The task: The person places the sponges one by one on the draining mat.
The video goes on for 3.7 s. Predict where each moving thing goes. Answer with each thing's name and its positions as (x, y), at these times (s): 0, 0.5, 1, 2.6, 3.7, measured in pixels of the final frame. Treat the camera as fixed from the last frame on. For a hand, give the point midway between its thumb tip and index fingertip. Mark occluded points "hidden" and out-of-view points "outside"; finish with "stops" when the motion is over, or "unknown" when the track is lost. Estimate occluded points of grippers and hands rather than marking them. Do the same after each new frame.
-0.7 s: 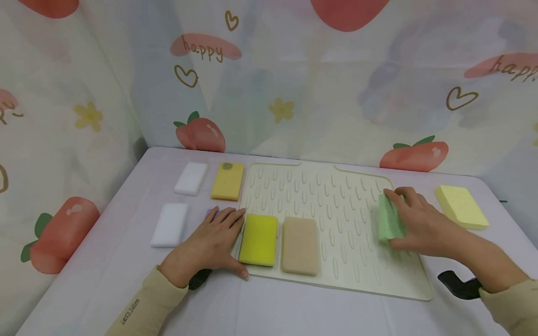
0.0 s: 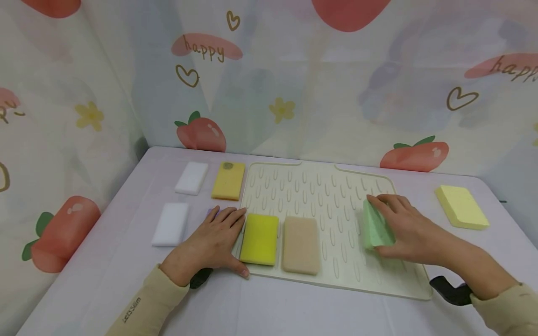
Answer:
green speckled sponge: (377, 226) (369, 233) (361, 240) (347, 251) (344, 250)
right hand: (378, 221) (369, 227) (362, 234) (346, 247) (341, 246)

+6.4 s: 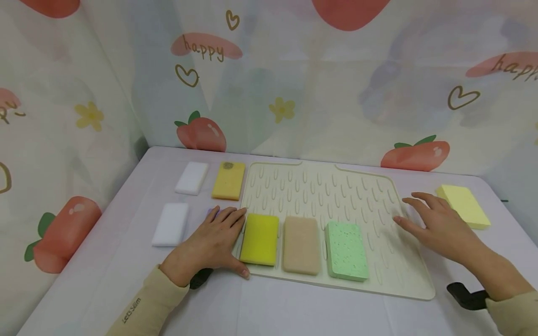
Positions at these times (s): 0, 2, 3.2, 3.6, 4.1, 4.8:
pale yellow sponge: (464, 206) (458, 203) (457, 204) (457, 203) (455, 203) (449, 203)
right hand: (406, 211) (454, 200) (458, 202) (459, 203) (460, 200) (453, 202)

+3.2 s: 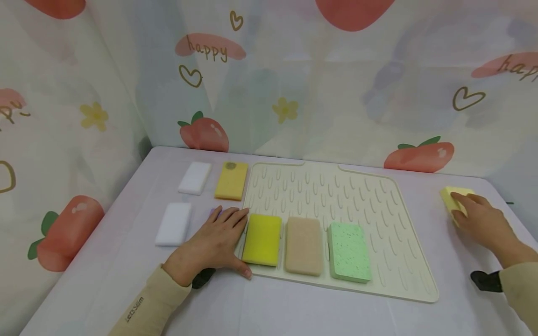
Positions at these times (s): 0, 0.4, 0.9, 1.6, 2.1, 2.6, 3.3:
pale yellow sponge: (461, 205) (461, 205) (459, 205) (454, 205) (450, 208) (446, 208) (439, 211)
right hand: (463, 204) (463, 204) (464, 202) (458, 203) (455, 204) (450, 204) (441, 208)

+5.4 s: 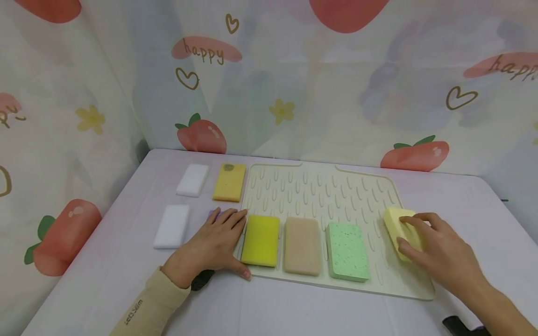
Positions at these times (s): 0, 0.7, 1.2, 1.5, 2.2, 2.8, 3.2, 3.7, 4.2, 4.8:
pale yellow sponge: (406, 234) (398, 245) (395, 252) (394, 255) stops
right hand: (407, 230) (398, 241) (395, 247) (392, 252) (393, 249) (412, 221) (409, 224) (414, 226) stops

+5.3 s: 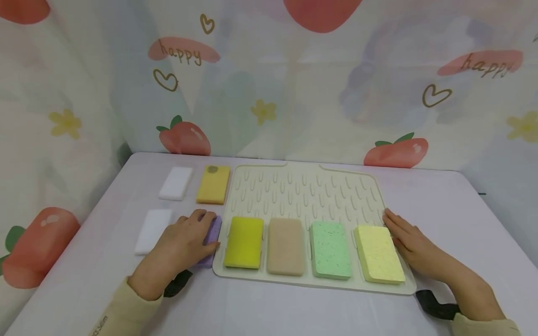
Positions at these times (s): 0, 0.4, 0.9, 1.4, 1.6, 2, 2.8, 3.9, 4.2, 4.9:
purple sponge: (206, 241) (206, 240) (207, 234) (218, 229) (225, 226) (229, 222) (250, 212) (294, 203) (304, 201) (322, 198)
left hand: (226, 229) (224, 227) (228, 229) (238, 225) (243, 222) (251, 223) (268, 219) (315, 212) (325, 207) (339, 209)

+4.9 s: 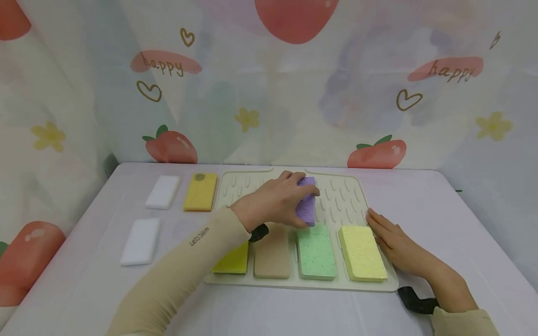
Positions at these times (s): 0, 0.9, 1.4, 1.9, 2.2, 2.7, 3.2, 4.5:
purple sponge: (304, 201) (321, 199) (330, 197) (333, 198) (340, 197) (348, 198) (350, 199) (351, 203)
left hand: (322, 210) (336, 203) (344, 201) (345, 204) (353, 204) (360, 206) (363, 204) (362, 213)

